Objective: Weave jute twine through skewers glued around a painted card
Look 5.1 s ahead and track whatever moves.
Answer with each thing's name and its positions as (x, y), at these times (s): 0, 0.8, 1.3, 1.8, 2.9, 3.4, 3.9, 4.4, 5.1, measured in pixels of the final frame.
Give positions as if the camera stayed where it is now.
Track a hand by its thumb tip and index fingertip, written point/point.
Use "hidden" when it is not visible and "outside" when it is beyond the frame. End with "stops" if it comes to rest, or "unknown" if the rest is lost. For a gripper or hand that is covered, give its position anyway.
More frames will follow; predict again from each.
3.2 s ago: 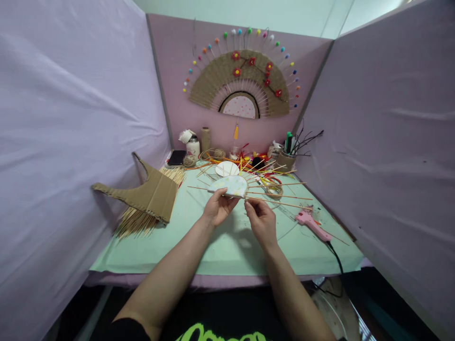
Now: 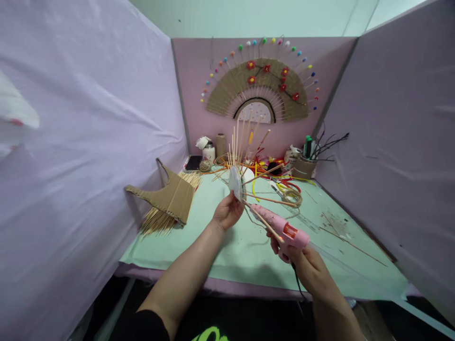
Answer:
pink hot glue gun: (282, 230) (282, 229) (283, 229) (283, 229) (318, 208) (326, 225) (318, 232) stops
right hand: (286, 242)/(270, 236) (288, 241)/(271, 237) (287, 240)/(272, 235) (287, 240)/(273, 241) (320, 222)/(315, 219) (326, 221)/(335, 214) (258, 205)/(259, 211) (262, 203)/(262, 208) (264, 204)/(264, 207)

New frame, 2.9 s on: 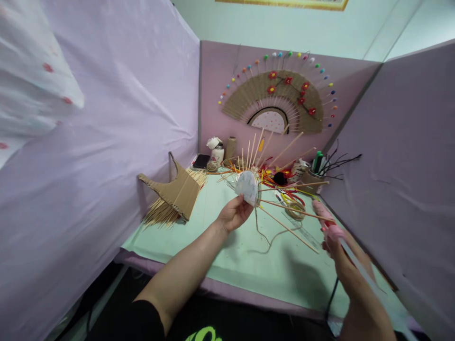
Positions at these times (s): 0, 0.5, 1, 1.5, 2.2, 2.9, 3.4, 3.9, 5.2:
pink hot glue gun: (328, 224) (332, 242) (340, 247) stops
right hand: (326, 238)/(320, 234) (330, 238)/(340, 233) (267, 212)/(266, 218) (269, 210)/(268, 216) (272, 212)/(271, 215) (278, 221)/(278, 213) (308, 227)/(310, 222) (325, 221)/(329, 218) (285, 202)/(283, 199)

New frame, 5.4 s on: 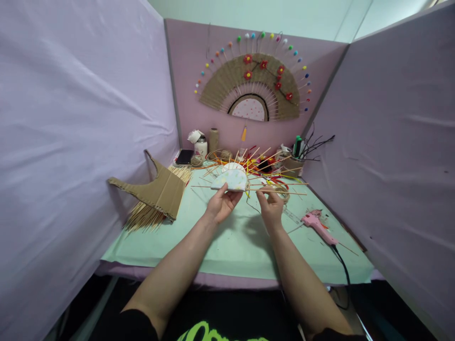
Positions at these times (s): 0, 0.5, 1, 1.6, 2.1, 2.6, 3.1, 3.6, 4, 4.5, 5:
painted semicircle card with skewers: (230, 180) (232, 180) (232, 180) (233, 180) (232, 181) (234, 181) (235, 182) (237, 183) (239, 185) (237, 185) (226, 182)
right hand: (259, 191)/(259, 194) (252, 193)/(252, 193) (251, 194)/(251, 194) (251, 194)/(252, 194) (250, 194)/(250, 195) (249, 196)/(248, 193) (253, 193)/(253, 193) (252, 193)/(253, 195) (256, 191)/(260, 189) (254, 191)/(257, 193) (263, 190)/(266, 189)

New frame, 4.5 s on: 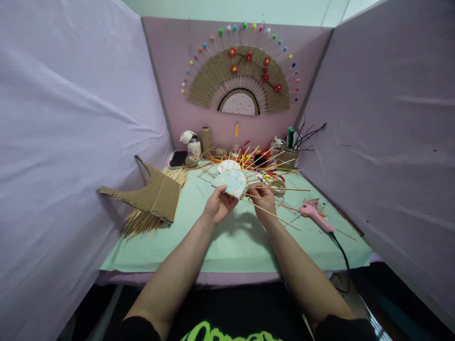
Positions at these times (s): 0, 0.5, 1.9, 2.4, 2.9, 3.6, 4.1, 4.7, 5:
painted semicircle card with skewers: (231, 183) (220, 181) (217, 182) (242, 191) (238, 187) (243, 188) (240, 188) (230, 183) (232, 184)
left hand: (227, 186)/(231, 178) (217, 182)/(218, 172) (214, 181)/(217, 173) (234, 193)/(243, 188) (229, 188)/(238, 186) (232, 184)/(234, 187) (242, 195)/(238, 183) (233, 192)/(229, 181) (233, 195)/(232, 181)
right hand: (248, 187)/(251, 189) (256, 185)/(260, 184) (271, 180)/(274, 179) (258, 183)/(260, 184) (256, 187)/(261, 175) (252, 190)/(256, 179) (249, 188)/(252, 178) (232, 212)/(231, 201) (232, 210)/(232, 197)

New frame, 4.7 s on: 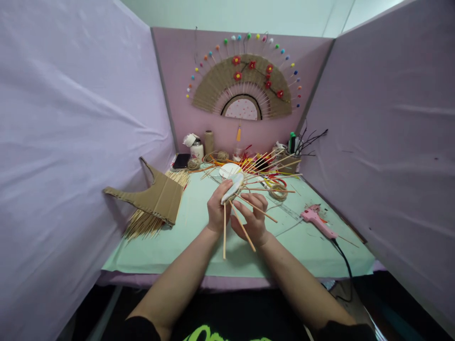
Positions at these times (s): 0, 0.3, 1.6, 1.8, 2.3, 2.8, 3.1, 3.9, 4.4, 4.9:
painted semicircle card with skewers: (232, 187) (235, 187) (236, 190) (237, 190) (235, 189) (235, 189) (234, 189) (235, 188) (220, 177) (200, 173)
left hand: (235, 195)/(231, 185) (235, 198)/(234, 185) (236, 198)/(238, 187) (237, 199)/(238, 187) (236, 198)/(235, 185) (235, 198)/(235, 185) (235, 198)/(234, 186) (235, 197)/(235, 186) (217, 179)/(214, 175) (194, 171)/(191, 168)
right hand: (234, 215)/(233, 204) (234, 213)/(234, 200) (237, 208)/(237, 201) (237, 208)/(237, 200) (235, 212)/(233, 203) (235, 211)/(232, 200) (237, 213)/(236, 202) (238, 208)/(236, 197) (233, 183)/(238, 172) (234, 157)/(235, 161)

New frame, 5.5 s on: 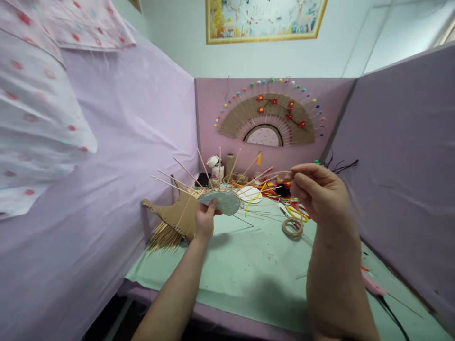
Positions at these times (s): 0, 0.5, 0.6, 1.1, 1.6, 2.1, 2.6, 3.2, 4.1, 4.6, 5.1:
coil of jute twine: (292, 228) (287, 246) (285, 248) (285, 247) (296, 247) (296, 247) (296, 247) (290, 228) (285, 206) (273, 216) hidden
left hand: (215, 199)/(212, 197) (217, 200)/(214, 198) (217, 200)/(214, 198) (212, 198)/(208, 195) (219, 201)/(216, 197) (227, 205)/(224, 199) (217, 199)/(214, 197) (215, 198)/(211, 196) stops
right hand: (294, 175)/(292, 171) (262, 144)/(254, 136) (265, 152)/(260, 142) (258, 202)/(258, 207) (262, 200)/(260, 194) (239, 218)/(237, 200) (286, 217)/(290, 222) (291, 231)/(293, 235) (286, 206)/(283, 201) (286, 200)/(283, 200) unknown

